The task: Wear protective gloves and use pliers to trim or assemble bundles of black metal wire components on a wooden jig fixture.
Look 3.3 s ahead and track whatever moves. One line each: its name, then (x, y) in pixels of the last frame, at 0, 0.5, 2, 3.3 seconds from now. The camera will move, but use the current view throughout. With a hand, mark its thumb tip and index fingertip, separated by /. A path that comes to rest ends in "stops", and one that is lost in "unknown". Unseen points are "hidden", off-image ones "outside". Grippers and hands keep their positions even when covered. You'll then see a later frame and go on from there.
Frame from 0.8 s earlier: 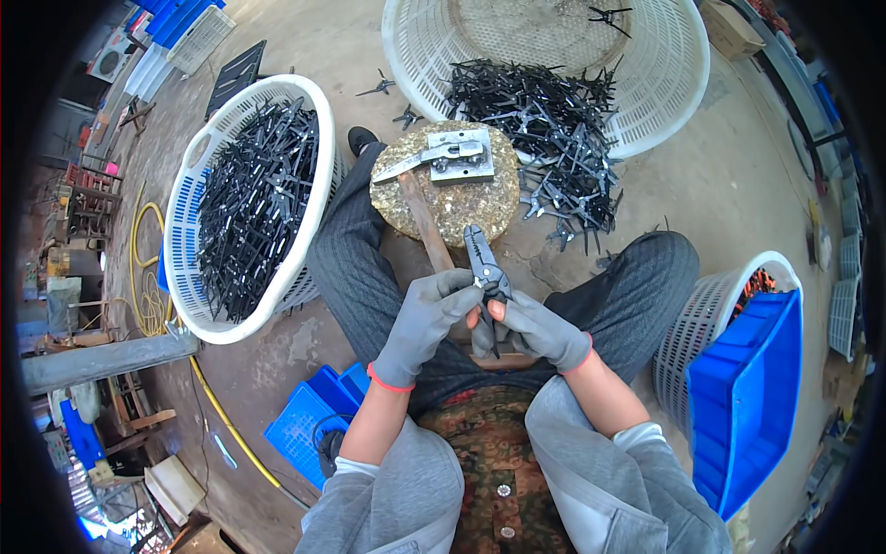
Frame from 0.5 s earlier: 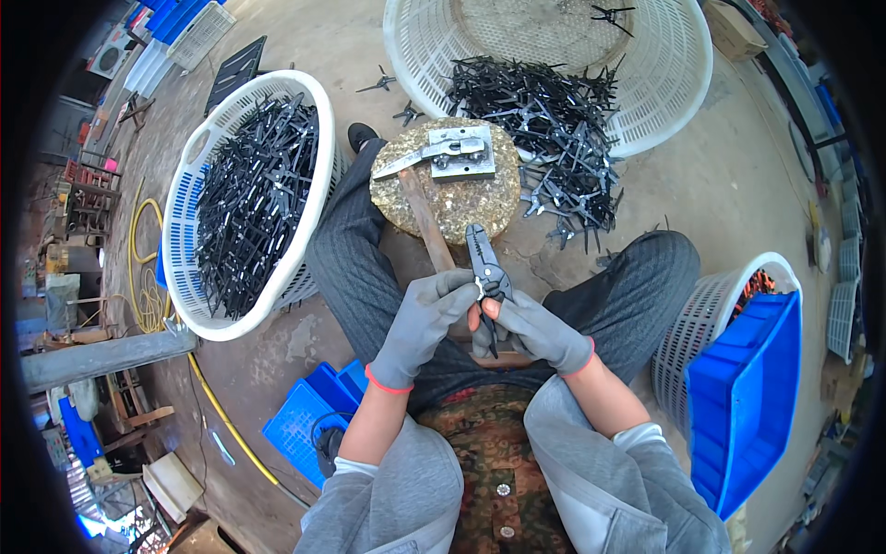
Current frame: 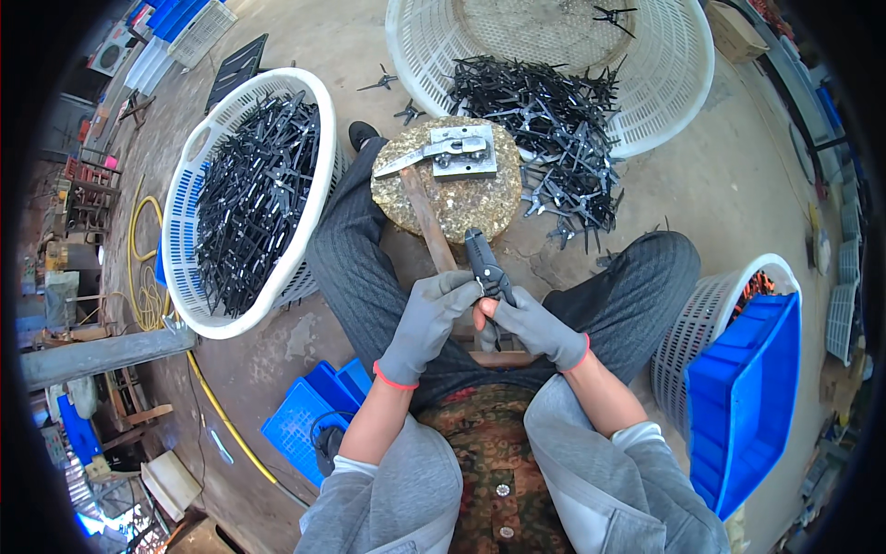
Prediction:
black metal wire-stripper pliers: (489, 277) (357, 214) hidden hidden
left hand: (472, 288)/(483, 284) (331, 223)/(350, 221) (431, 248)/(459, 246) (507, 317)/(514, 310)
right hand: (482, 300)/(480, 326) (501, 258)/(484, 269) (538, 230)/(541, 235) (555, 244)/(559, 246)

